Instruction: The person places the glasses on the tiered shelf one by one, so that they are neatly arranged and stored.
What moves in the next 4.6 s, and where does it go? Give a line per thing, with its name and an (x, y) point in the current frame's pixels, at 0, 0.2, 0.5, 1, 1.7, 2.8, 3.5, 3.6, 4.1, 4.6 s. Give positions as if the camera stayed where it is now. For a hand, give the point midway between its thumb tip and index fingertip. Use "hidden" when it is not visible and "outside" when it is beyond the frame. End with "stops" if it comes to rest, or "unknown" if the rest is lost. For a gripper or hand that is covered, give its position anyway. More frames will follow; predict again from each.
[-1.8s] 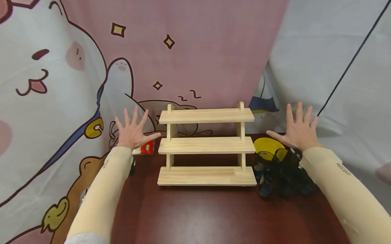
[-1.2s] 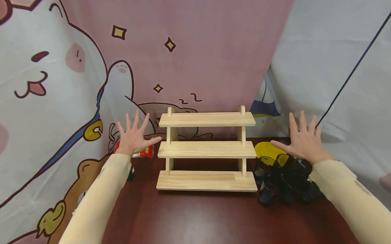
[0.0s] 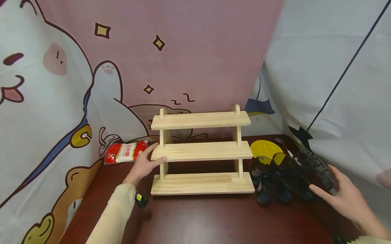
dark purple translucent glass: (316, 186) (316, 186) (317, 185) (320, 187) (332, 170) (222, 134) (199, 112) (199, 112) (198, 111) (192, 108)
right hand: (327, 174) (324, 175) (319, 177) (326, 181) (342, 160) (225, 123) (201, 102) (200, 102) (200, 100) (194, 96)

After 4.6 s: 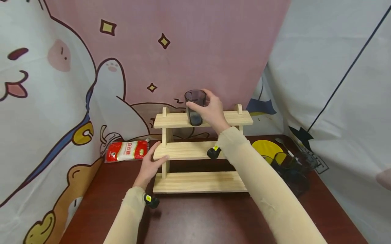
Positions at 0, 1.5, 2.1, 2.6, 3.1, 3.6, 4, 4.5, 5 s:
right hand: (198, 95) (206, 101) (230, 121) (254, 137) (280, 148) (299, 162) (305, 174) (302, 180) (300, 181)

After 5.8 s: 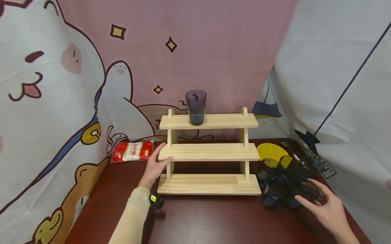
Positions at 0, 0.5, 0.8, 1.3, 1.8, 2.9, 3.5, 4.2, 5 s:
dark purple translucent glass: (302, 192) (319, 194) (330, 186) (307, 164) (277, 142) (236, 113) (230, 110) (226, 107) (226, 107)
right hand: (308, 188) (328, 183) (341, 174) (313, 152) (282, 133) (240, 104) (235, 97) (230, 94) (231, 94)

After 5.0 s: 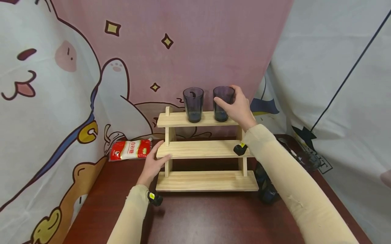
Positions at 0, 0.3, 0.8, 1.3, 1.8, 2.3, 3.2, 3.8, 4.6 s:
dark gray translucent glass: (269, 193) (269, 193) (269, 193) (269, 193) (269, 193) (269, 193) (269, 193) (269, 193) (276, 190)
right hand: (228, 91) (229, 91) (240, 96) (252, 106) (264, 123) (274, 143) (281, 172) (279, 179) (278, 182)

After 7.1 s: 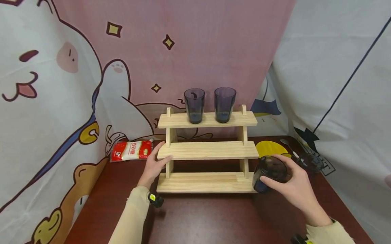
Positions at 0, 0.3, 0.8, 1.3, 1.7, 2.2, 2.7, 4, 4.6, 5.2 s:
dark gray translucent glass: (269, 174) (255, 169) (237, 156) (222, 145) (211, 141) (203, 138) (199, 139) stops
right hand: (271, 166) (257, 160) (239, 148) (222, 137) (212, 131) (203, 127) (199, 128) (197, 128) (198, 128) (208, 134)

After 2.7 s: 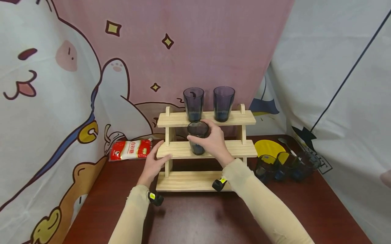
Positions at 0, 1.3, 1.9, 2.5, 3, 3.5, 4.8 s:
right hand: (198, 127) (196, 127) (197, 127) (207, 133) (227, 142) (266, 144) (317, 154)

